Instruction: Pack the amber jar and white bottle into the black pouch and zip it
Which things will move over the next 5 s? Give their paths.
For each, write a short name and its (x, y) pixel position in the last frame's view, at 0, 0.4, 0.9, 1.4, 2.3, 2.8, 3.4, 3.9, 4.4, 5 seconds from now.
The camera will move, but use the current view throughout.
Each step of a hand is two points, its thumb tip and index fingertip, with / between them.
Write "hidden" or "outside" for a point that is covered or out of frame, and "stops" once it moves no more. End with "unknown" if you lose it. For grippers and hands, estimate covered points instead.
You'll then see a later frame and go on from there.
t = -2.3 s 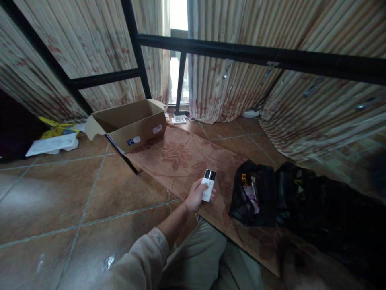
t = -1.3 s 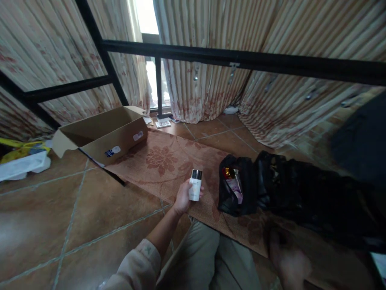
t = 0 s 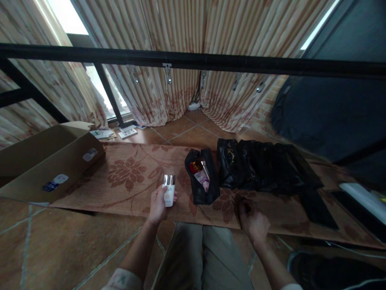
left hand: (167, 187)/(172, 188) (170, 185)/(173, 188) (177, 190)/(173, 189) (178, 191)/(173, 189) (172, 187)/(172, 187) (172, 187)/(172, 187) (164, 184)/(171, 187) (162, 184)/(172, 187) (164, 183)/(171, 186) (166, 183)/(171, 185)
right hand: (243, 204)/(244, 203) (243, 204)/(244, 204) (243, 204)/(244, 204) (243, 204)/(244, 204) (243, 204)/(243, 204) (243, 204)/(244, 203) (242, 204)/(244, 204) (243, 204)/(245, 203) (243, 203)/(242, 202) (305, 212)/(318, 211)

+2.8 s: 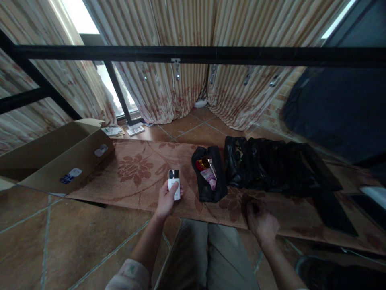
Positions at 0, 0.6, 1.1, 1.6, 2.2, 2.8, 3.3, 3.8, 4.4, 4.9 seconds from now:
white bottle with silver cap: (174, 184) (174, 185) (173, 185) (174, 184) (175, 183) (176, 182) (177, 181) (175, 182) (201, 160) (208, 169)
black smartphone: (336, 214) (336, 214) (336, 214) (336, 214) (336, 214) (333, 203) (333, 199) (336, 207) stops
left hand: (178, 183)/(179, 183) (171, 181)/(178, 183) (168, 180)/(178, 184) (171, 179)/(178, 183) (173, 179)/(177, 181) unknown
right hand: (250, 203)/(251, 203) (250, 203)/(252, 204) (250, 204)/(252, 203) (250, 202)/(249, 202) (319, 215)/(334, 214) (314, 206)/(341, 214) (312, 201)/(341, 205) (333, 220)/(347, 222) (256, 204)/(252, 202) (257, 204)/(252, 203)

